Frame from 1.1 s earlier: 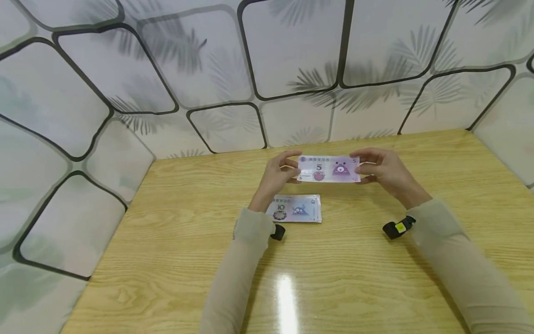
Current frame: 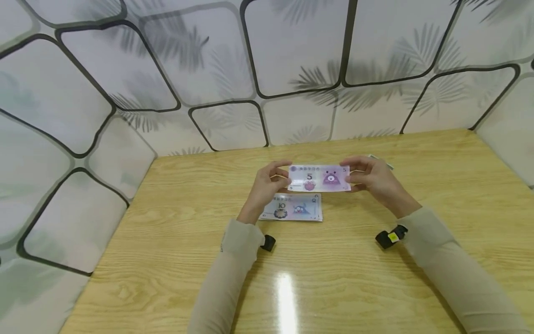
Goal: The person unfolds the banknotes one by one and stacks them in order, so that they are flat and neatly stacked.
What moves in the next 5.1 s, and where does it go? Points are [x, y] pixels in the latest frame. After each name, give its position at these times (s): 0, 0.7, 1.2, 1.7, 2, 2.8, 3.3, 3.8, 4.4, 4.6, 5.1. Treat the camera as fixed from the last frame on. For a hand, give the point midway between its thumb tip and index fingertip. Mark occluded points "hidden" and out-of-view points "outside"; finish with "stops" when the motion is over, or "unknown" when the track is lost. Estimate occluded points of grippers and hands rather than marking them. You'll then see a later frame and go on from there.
purple 5 banknote: [319, 178] [309, 186] [302, 188] [294, 192] [293, 196] [287, 202] [280, 201] stops
left hand: [291, 171] [281, 178] [277, 181] [270, 186] [270, 187] [267, 192] [264, 187] [286, 174] [313, 164] [319, 163] [331, 162]
right hand: [341, 171] [331, 180] [327, 182] [319, 186] [317, 188] [314, 195] [322, 189] [355, 164] [383, 156] [387, 155] [391, 155]

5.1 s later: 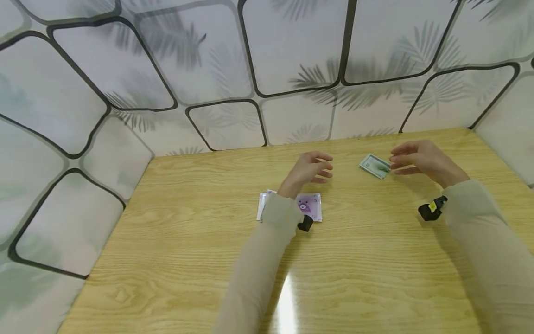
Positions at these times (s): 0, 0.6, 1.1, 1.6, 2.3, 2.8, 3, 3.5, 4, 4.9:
pale green banknote: [375, 166] [375, 166] [375, 166] [368, 167] [362, 168] [362, 173] [363, 173] [364, 165] [359, 157] [345, 158]
left hand: [331, 162] [339, 165] [346, 167] [352, 167] [355, 168] [349, 172] [349, 173] [344, 162] [332, 159] [319, 159]
right hand: [391, 155] [391, 155] [388, 156] [382, 161] [373, 162] [374, 157] [374, 157] [377, 154] [379, 150] [369, 154]

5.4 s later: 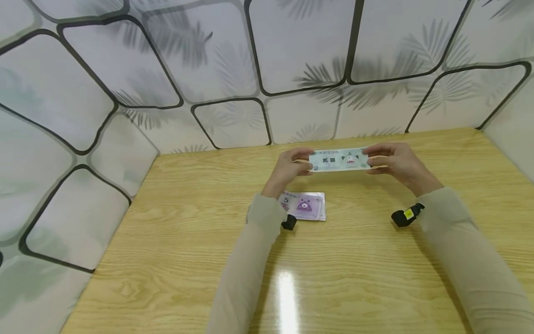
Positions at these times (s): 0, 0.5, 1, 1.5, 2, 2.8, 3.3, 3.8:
pale green banknote: [340, 160] [335, 161] [331, 163] [327, 168] [321, 172] [309, 182] [303, 186] [298, 194]
left hand: [313, 159] [308, 161] [304, 163] [300, 166] [294, 170] [282, 177] [277, 181] [273, 186]
right hand: [363, 155] [358, 156] [356, 158] [351, 166] [346, 171] [334, 181] [328, 187] [322, 195]

